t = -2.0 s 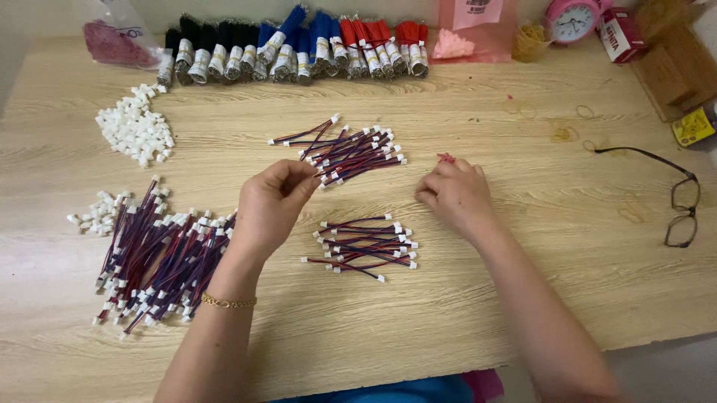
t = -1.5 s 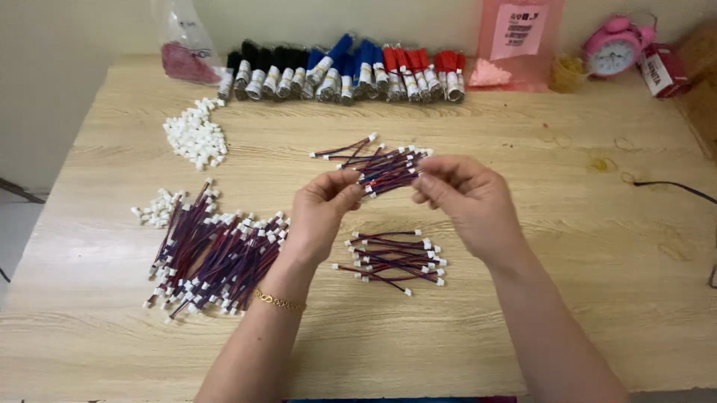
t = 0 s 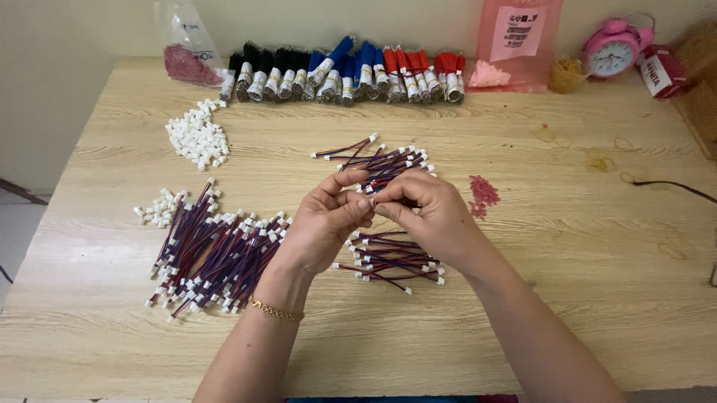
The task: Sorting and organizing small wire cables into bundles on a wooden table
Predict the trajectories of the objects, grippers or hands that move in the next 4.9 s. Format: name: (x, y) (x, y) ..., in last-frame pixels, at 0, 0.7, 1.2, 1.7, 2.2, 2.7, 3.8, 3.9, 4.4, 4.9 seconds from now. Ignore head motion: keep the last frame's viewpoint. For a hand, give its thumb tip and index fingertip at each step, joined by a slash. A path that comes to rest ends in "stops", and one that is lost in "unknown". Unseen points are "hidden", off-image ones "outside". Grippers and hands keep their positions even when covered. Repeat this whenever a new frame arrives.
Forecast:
red-blue cable with white connectors: (401, 201) (404, 204) (396, 221) (387, 235) (387, 235) (387, 235) hidden hidden hidden hidden
red-blue cable with white connectors: hidden hidden hidden hidden (391, 150) (383, 191) (386, 200) (392, 203) (408, 213) (403, 213)
left hand: (367, 203)/(364, 178) (373, 205)/(370, 179) (361, 199)/(365, 190) (373, 194)/(372, 190) (356, 177)/(359, 174) (359, 187)/(360, 186) (370, 199)/(362, 183) (372, 201)/(364, 185) (374, 210)/(366, 191) (371, 208)/(364, 188)
right hand: (377, 204)/(376, 201) (384, 212)/(381, 204) (388, 228)/(378, 221) (468, 213)/(467, 205) (446, 203)/(456, 206) (398, 202)/(392, 196) (392, 207)/(384, 196) (388, 205)/(384, 200) (380, 217)/(381, 208) (379, 213)/(380, 204)

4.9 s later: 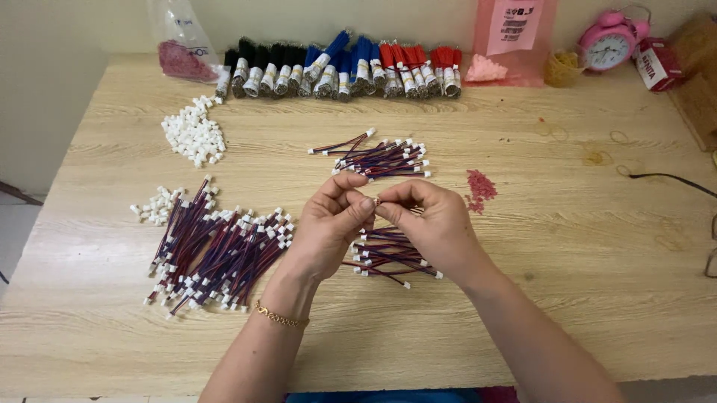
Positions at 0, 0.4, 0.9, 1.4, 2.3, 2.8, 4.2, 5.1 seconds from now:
red-blue cable with white connectors: (403, 206) (399, 206) (405, 206) (407, 210) (408, 209) (385, 222) hidden hidden
red-blue cable with white connectors: hidden hidden hidden hidden hidden hidden (395, 146) (392, 198)
left hand: (371, 201)/(364, 182) (372, 202)/(367, 183) (372, 204)/(368, 186) (376, 207)/(367, 187) (377, 206)/(370, 185) (364, 225)/(360, 195) (361, 176)/(361, 176) (375, 194)/(380, 186)
right hand: (380, 206)/(380, 197) (384, 207)/(377, 204) (385, 215)/(381, 200) (386, 213)/(384, 212) (394, 215)/(386, 206) (374, 224)/(366, 220) (438, 190)/(439, 189) (399, 204)/(398, 194)

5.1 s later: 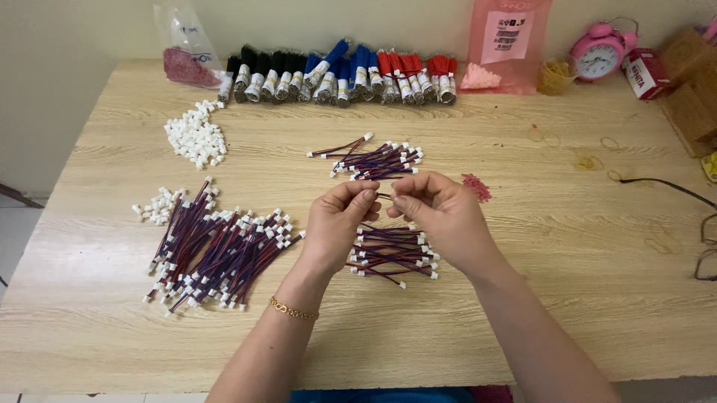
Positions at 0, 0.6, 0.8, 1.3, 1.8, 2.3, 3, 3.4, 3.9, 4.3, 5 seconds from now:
red-blue cable with white connectors: (388, 197) (399, 203) (414, 206) (408, 209) (406, 210) (391, 220) (384, 219) stops
red-blue cable with white connectors: (339, 148) (339, 148) (339, 148) (339, 148) (339, 148) (339, 148) (341, 147) (357, 131) (386, 175) (395, 191) (388, 199)
left hand: (371, 192)/(376, 185) (382, 203)/(378, 185) (383, 205)/(379, 186) (376, 207)/(373, 185) (378, 210)/(376, 188) (370, 225)/(369, 198) (312, 156)/(311, 158) (322, 149)/(323, 145) (352, 178)/(347, 173) (358, 190)/(355, 186) (355, 189)/(363, 190)
right hand: (393, 200)/(392, 191) (389, 205)/(384, 201) (391, 206)/(390, 202) (384, 210)/(383, 208) (384, 214)/(382, 209) (376, 221)/(369, 214) (482, 183)/(481, 175) (460, 199)/(465, 200) (462, 196)/(464, 190) (465, 187)/(462, 182) (415, 201)/(413, 188)

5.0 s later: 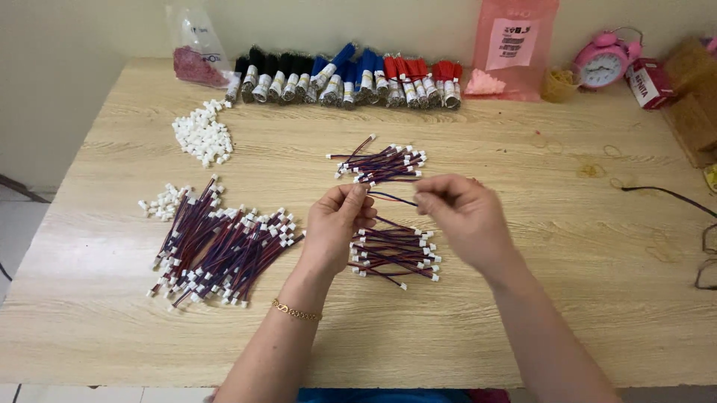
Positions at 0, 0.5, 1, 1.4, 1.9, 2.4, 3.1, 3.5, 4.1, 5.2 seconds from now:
red-blue cable with white connectors: (356, 151) (356, 151) (356, 151) (356, 151) (356, 151) (356, 151) (370, 149) (393, 167) (397, 186) (417, 199)
left hand: (360, 189)/(367, 189) (370, 197)/(377, 203) (372, 195)/(382, 205) (371, 199)/(380, 208) (379, 199)/(386, 211) (345, 183)/(336, 173) (348, 158)/(339, 147) (360, 174)/(358, 166) (374, 189)/(377, 180) (385, 208)/(381, 188)
right hand: (419, 201)/(418, 188) (379, 199)/(382, 197) (384, 199)/(384, 199) (384, 206)/(382, 203) (388, 212)/(383, 204) (426, 206)/(415, 195) (469, 219)/(471, 212) (464, 205)/(468, 206) (419, 198)/(422, 186) (390, 208)/(392, 202)

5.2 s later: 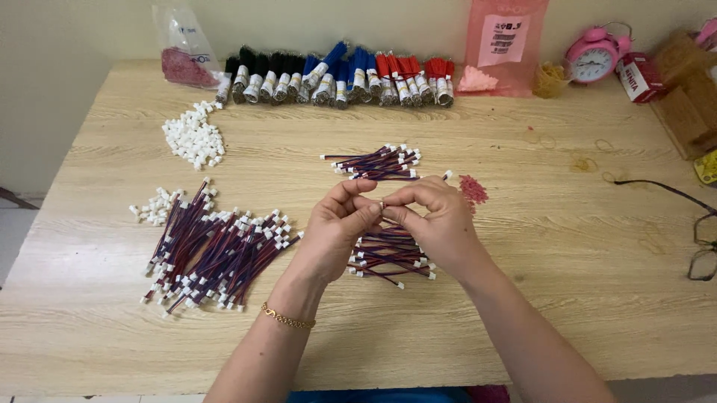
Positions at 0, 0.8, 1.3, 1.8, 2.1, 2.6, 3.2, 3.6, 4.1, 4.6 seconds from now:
red-blue cable with white connectors: (352, 157) (352, 157) (354, 157) (353, 125) (374, 142) (395, 181) (386, 194) (401, 203) (395, 205) (391, 216)
left hand: (377, 207)/(373, 186) (375, 214)/(374, 189) (327, 164)/(325, 150) (322, 137)/(321, 130) (344, 158)/(339, 152) (363, 182)/(361, 178) (372, 195)/(367, 179) (377, 202)/(373, 180) (372, 201)/(369, 178) (369, 214)/(369, 190)
right hand: (382, 207)/(384, 201) (382, 212)/(372, 207) (460, 205)/(454, 195) (473, 220)/(478, 213) (471, 214)/(476, 215) (448, 192)/(450, 182) (388, 194)/(384, 189) (382, 202)/(379, 195) (378, 198)/(374, 199) (378, 217)/(368, 210)

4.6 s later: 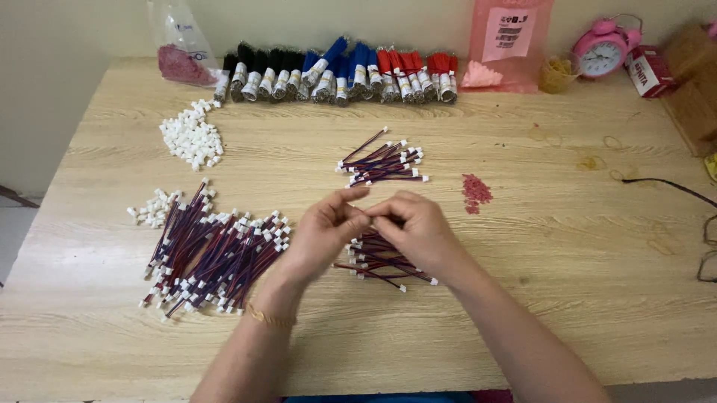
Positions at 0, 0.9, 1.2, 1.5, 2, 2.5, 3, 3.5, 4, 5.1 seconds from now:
red-blue cable with white connectors: (363, 146) (370, 151) (364, 147) (354, 136) (390, 190) (400, 199) (396, 215) (399, 220) (379, 216) (385, 221)
left hand: (367, 216)/(367, 191) (340, 164)/(340, 161) (336, 164)/(334, 160) (329, 144)/(332, 137) (362, 190)/(361, 183) (366, 206)/(361, 188) (373, 214)/(369, 190) (374, 221)/(370, 191) (332, 164)/(334, 154) (332, 158)/(342, 160)
right hand: (376, 220)/(365, 212) (484, 218)/(479, 214) (484, 226)/(481, 218) (462, 223)/(465, 221) (425, 196)/(422, 184) (378, 207)/(377, 204) (380, 212)/(376, 212) (383, 228)/(379, 218) (388, 225)/(380, 218) (482, 233)/(483, 224)

